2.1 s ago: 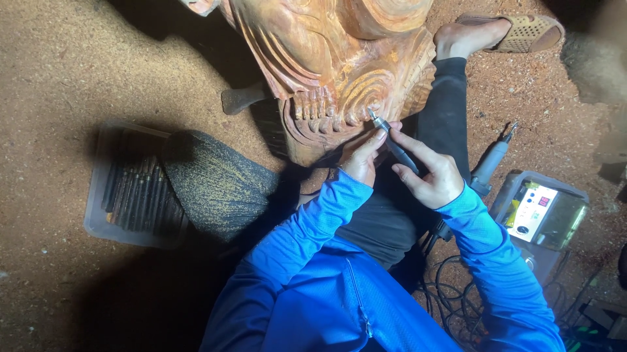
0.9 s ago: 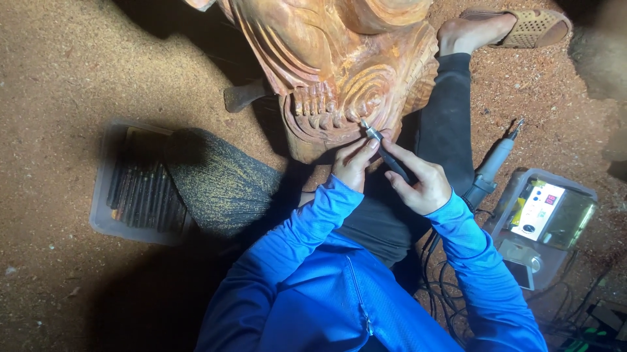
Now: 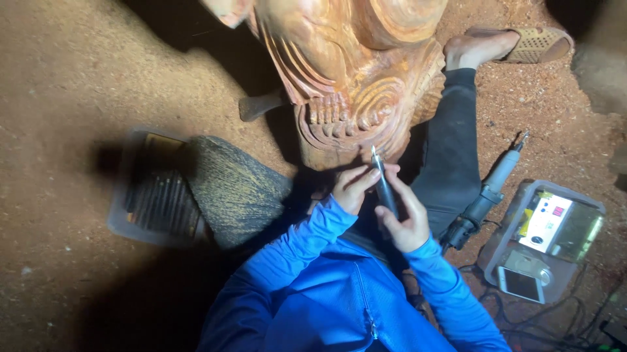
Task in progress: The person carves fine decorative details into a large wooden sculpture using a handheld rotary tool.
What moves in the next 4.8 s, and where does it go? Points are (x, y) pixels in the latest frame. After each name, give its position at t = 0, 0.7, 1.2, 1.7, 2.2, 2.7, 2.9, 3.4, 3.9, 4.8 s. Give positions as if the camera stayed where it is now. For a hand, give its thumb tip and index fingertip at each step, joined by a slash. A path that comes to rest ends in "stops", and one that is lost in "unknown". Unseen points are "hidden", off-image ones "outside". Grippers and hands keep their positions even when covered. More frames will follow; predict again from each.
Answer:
dark handheld rotary carving tool: (384, 186) (347, 159) (344, 146) (350, 147) (424, 173) (401, 187) (382, 177) (323, 133) (314, 117) (317, 114)
left hand: (386, 168)/(392, 163) (339, 143)/(346, 154) (340, 126)/(347, 138) (350, 126)/(357, 142) (338, 219)/(336, 219) (342, 210)/(346, 208) (352, 193)/(361, 184) (313, 117)/(327, 119) (307, 102)/(317, 98) (305, 105)/(318, 89)
right hand: (377, 208)/(387, 177) (338, 182)/(348, 146) (339, 171)/(347, 135) (341, 174)/(356, 138) (407, 192)/(412, 178) (391, 212)/(407, 181) (374, 205)/(393, 168) (322, 163)/(316, 124) (316, 145)/(305, 108) (316, 144)/(308, 107)

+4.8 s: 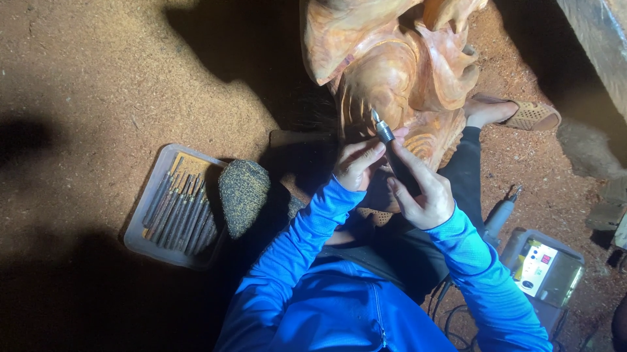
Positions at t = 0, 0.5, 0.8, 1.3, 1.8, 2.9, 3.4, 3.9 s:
dark handheld rotary carving tool: (395, 154) (396, 155) (397, 159) (397, 154) (398, 146) (393, 146) (392, 136) (413, 172)
left hand: (382, 143)/(395, 130) (385, 144)/(397, 132) (387, 148)/(398, 135) (386, 143)/(398, 130) (391, 133)/(398, 130) (384, 135)/(397, 126) (384, 127)/(400, 118) (419, 162)/(416, 183)
right hand: (389, 180)/(393, 147) (390, 181)/(395, 146) (394, 184)/(396, 151) (396, 180)/(396, 149) (395, 172)/(394, 138) (393, 177)/(390, 140) (393, 165)/(391, 129) (401, 198)/(416, 164)

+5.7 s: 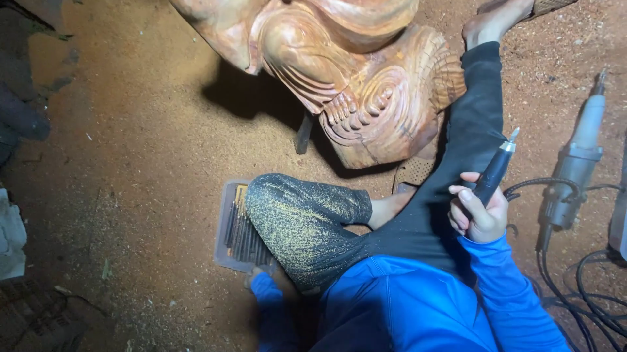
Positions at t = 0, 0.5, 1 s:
dark handheld rotary carving tool: (493, 173) (483, 159) (592, 93)
right hand: (469, 192)/(468, 174) (460, 179)/(465, 166) (557, 116)/(562, 108)

